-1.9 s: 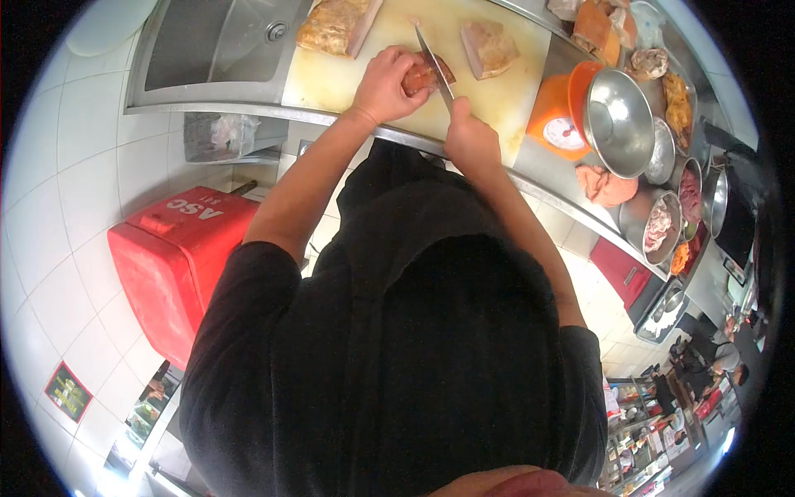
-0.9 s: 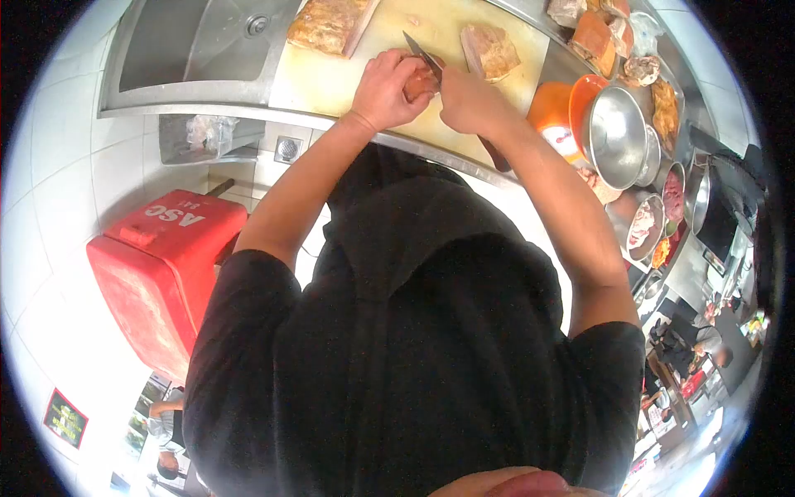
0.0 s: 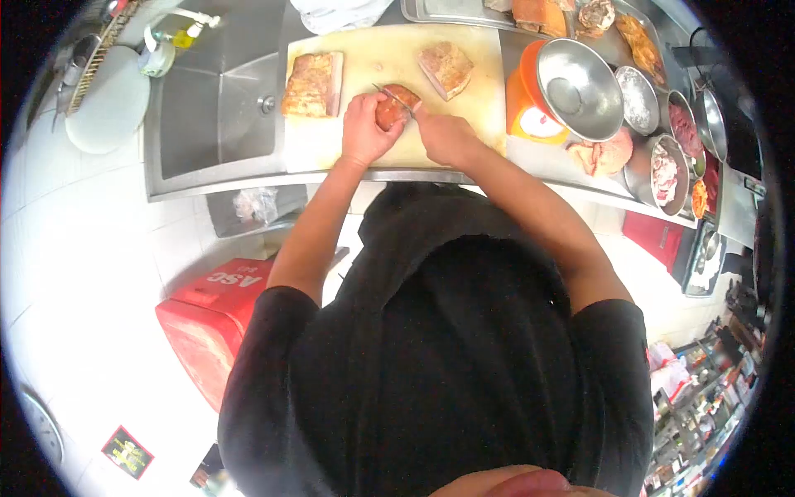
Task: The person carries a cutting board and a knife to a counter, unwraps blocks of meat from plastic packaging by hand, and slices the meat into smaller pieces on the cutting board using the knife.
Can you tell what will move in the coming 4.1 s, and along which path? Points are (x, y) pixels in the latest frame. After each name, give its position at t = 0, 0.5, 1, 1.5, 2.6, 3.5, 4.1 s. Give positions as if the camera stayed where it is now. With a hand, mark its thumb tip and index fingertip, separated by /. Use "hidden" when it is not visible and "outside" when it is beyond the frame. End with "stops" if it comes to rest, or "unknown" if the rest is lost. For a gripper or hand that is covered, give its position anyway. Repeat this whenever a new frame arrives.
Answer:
large kitchen knife: (407, 108) (468, 155) (481, 159) (491, 156) (501, 160) (455, 160) (432, 90)
pork block with brown skin: (391, 111) (385, 117) (387, 113) (456, 72) (597, 105) (425, 61) (367, 108)
small pale pork chunk: hidden (408, 98) (408, 98) (408, 98) (408, 98) (408, 98) (436, 65)
left hand: (401, 122)/(384, 98) (389, 126)/(371, 94) (390, 118)/(375, 77) (454, 73)/(441, 22) (604, 125)/(607, 73) (435, 67)/(395, 14) (367, 127)/(361, 95)
right hand: (430, 136)/(429, 123) (495, 186)/(490, 167) (501, 192)/(500, 177) (507, 188)/(505, 172) (506, 197)/(504, 183) (483, 193)/(478, 178) (456, 120)/(453, 103)

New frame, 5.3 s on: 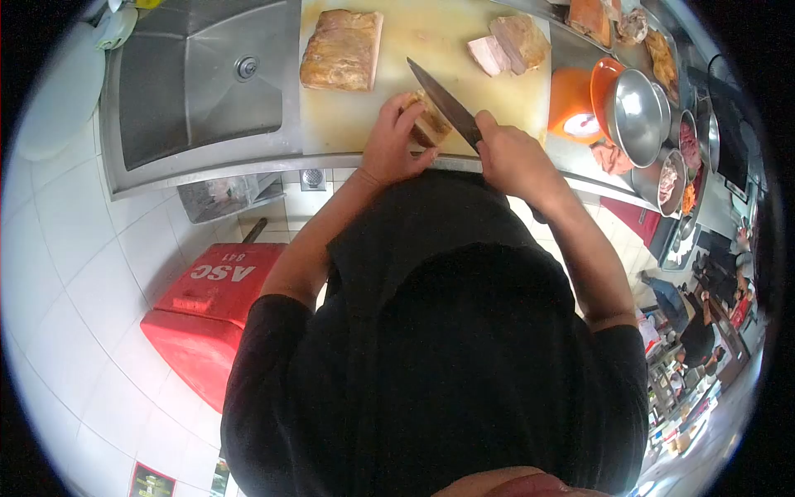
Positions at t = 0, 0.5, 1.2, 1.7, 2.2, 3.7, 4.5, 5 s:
large kitchen knife: (455, 112) (445, 101) (447, 108) (456, 120) (451, 115) (467, 106) (544, 146) (552, 147)
pork block with brown skin: (427, 122) (430, 123) (430, 124) (431, 124) (431, 125) (416, 124) (535, 105) (658, 143)
left hand: (433, 148)/(423, 104) (434, 144)/(424, 104) (434, 143)/(425, 103) (434, 145)/(425, 106) (435, 145)/(423, 104) (418, 145)/(405, 102) (533, 109)/(539, 48) (659, 153)/(677, 123)
right hand: (491, 146)/(489, 132) (480, 131)/(473, 113) (484, 145)/(475, 126) (487, 160)/(482, 137) (479, 154)/(476, 135) (488, 152)/(489, 134) (547, 183)/(550, 168) (549, 185)/(550, 170)

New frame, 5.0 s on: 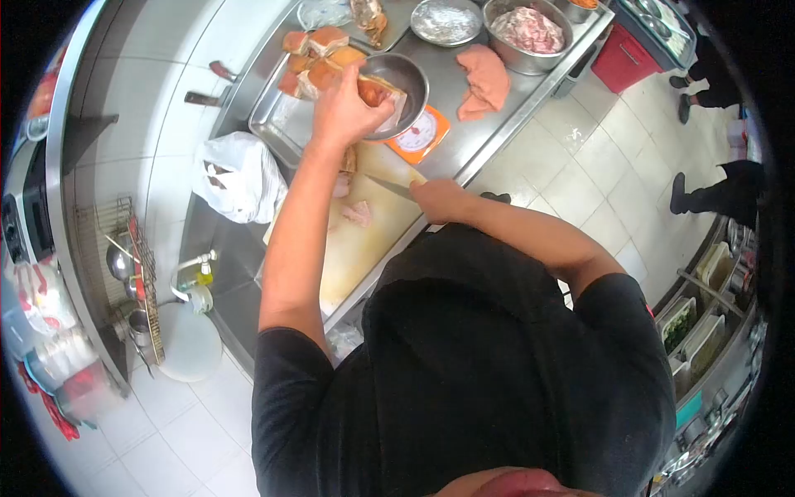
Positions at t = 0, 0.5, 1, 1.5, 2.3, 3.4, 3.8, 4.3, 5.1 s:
large kitchen knife: (399, 189) (397, 187) (396, 187) (395, 189) (327, 241) (311, 249) (321, 248) (323, 247) (332, 247)
pork block with brown skin: (380, 97) (395, 92) (398, 93) (325, 153) (326, 261) (333, 260) stops
left hand: (389, 99)/(361, 64) (412, 93)/(377, 66) (415, 95)/(378, 61) (327, 152)/(282, 133) (343, 266)/(313, 260) (345, 257)/(319, 253) stops
right hand: (431, 208)/(424, 196) (430, 202)/(424, 192) (430, 203)/(424, 193) (429, 201)/(422, 191) (352, 244)/(342, 231) (328, 245)/(327, 240) (339, 243)/(335, 239) (346, 244)/(338, 238) (359, 251)/(352, 243)

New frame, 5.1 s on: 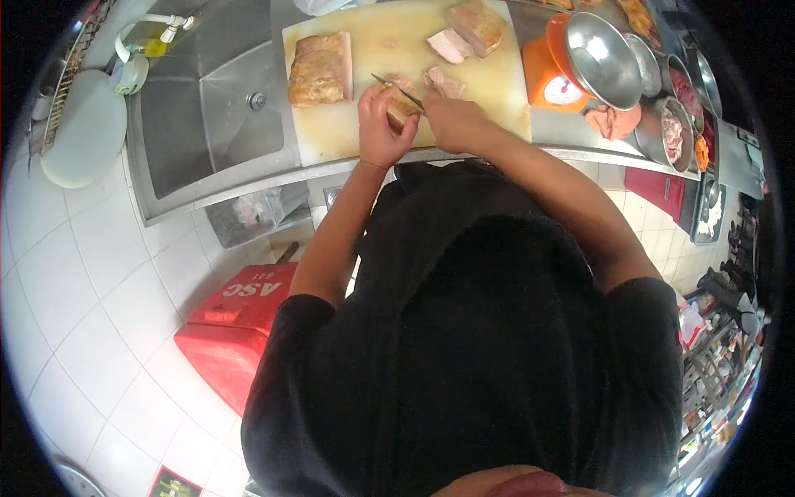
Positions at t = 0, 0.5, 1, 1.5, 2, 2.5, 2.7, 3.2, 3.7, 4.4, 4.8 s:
large kitchen knife: (409, 97) (412, 95) (491, 87) (508, 104) (519, 104) (517, 104) (517, 102) (513, 99) (503, 100) (493, 100) (493, 100)
pork block with brown skin: (400, 111) (402, 112) (391, 111) (467, 53) (621, 78) (614, 79) (622, 83) (618, 66) (443, 68) (365, 116) (356, 126)
left hand: (415, 119)/(394, 90) (415, 121)/(394, 89) (394, 117)/(368, 89) (467, 50)/(442, 6) (626, 90)/(636, 50) (618, 97)/(630, 53) (627, 101)/(637, 57) (633, 77)/(616, 27) (450, 72)/(420, 28) (380, 134)/(351, 101) (370, 143)/(341, 113)
right hand: (442, 128)/(437, 113) (446, 125)/(439, 108) (516, 120)/(514, 105) (529, 141)/(526, 125) (530, 139)/(527, 130) (528, 138)/(523, 128) (529, 136)/(524, 126) (529, 138)/(525, 125) (528, 134)/(525, 121) (513, 129)/(516, 120) (510, 128)/(515, 119)

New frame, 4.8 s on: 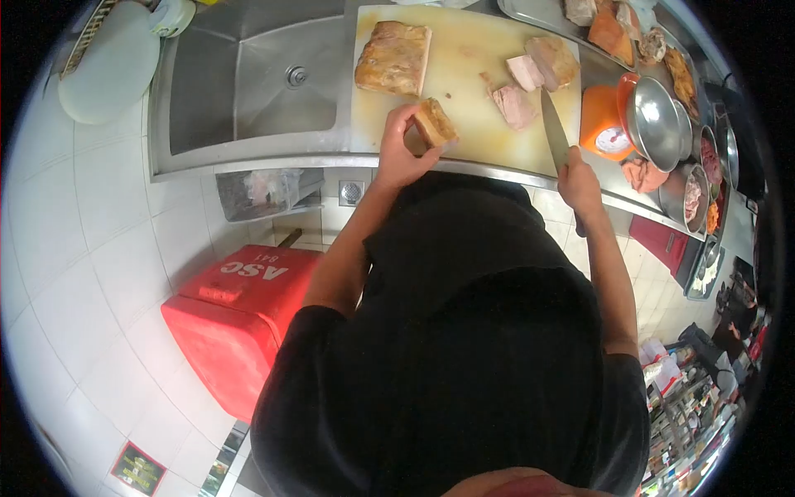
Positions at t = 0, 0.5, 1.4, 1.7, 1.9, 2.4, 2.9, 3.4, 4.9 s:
large kitchen knife: (555, 134) (544, 122) (505, 99) (494, 94) (489, 95) (489, 99) (484, 96) (490, 111) (485, 115)
pork block with brown skin: (431, 125) (454, 115) (470, 116) (469, 117) stops
left hand: (440, 146)/(419, 108) (429, 110)/(437, 90) (472, 145)/(471, 103) stops
right hand: (565, 165)/(571, 157) (547, 155)/(557, 148) (524, 127)/(527, 122) (516, 121)/(517, 117) (512, 123)/(512, 117) (509, 121)/(511, 110) (505, 118)/(504, 107) (511, 140)/(511, 128) (500, 151)/(504, 139)

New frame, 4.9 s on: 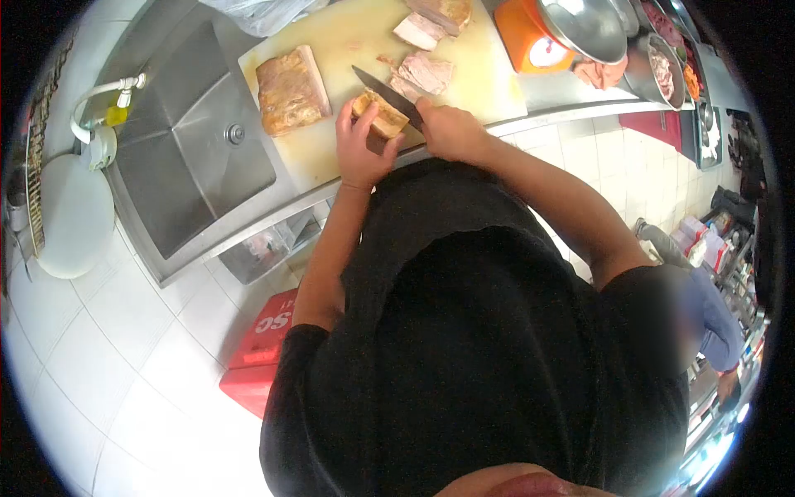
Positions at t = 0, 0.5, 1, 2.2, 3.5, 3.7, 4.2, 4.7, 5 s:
large kitchen knife: (396, 101) (401, 94) (391, 99) (488, 59) (522, 82) (525, 83) (515, 81) stops
pork block with brown skin: (379, 119) (377, 120) (379, 120) (353, 130) (593, 26) (601, 29) (600, 22) outside outside
left hand: (400, 136)/(375, 105) (394, 140)/(372, 108) (398, 138)/(375, 107) (322, 137)/(332, 108) (604, 44)/outside (612, 48)/outside (611, 35)/outside unknown
right hand: (428, 128)/(427, 113) (442, 125)/(435, 108) (427, 131)/(419, 113) (507, 96)/(516, 90) (536, 115)/(536, 107) (537, 116)/(538, 107) (531, 112)/(535, 103) stops

